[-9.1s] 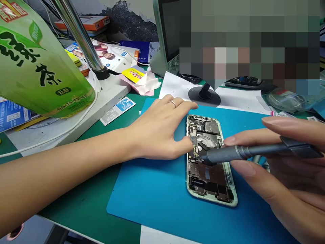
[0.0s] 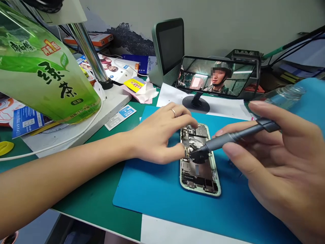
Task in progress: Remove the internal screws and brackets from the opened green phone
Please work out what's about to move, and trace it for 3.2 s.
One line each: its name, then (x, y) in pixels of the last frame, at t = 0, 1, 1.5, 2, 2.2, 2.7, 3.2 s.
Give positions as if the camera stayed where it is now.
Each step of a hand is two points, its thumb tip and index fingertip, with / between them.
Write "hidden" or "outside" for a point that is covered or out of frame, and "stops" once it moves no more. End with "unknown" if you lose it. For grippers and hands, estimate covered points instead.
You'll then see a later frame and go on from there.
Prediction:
gray precision screwdriver: (235, 137) (248, 124) (249, 124) (248, 125) (249, 125) (242, 131) (251, 137)
left hand: (183, 145)/(197, 129) (202, 143)/(205, 143) (202, 143)/(202, 143) (202, 142)/(203, 144) (202, 147)/(203, 138) (182, 143)/(170, 139) (196, 163)/(167, 158)
right hand: (226, 144)/(253, 101) (247, 126)/(259, 97) (244, 127)/(259, 97) (245, 129)/(261, 97) (248, 130)/(263, 100) (234, 136)/(256, 97) (270, 167)/(263, 129)

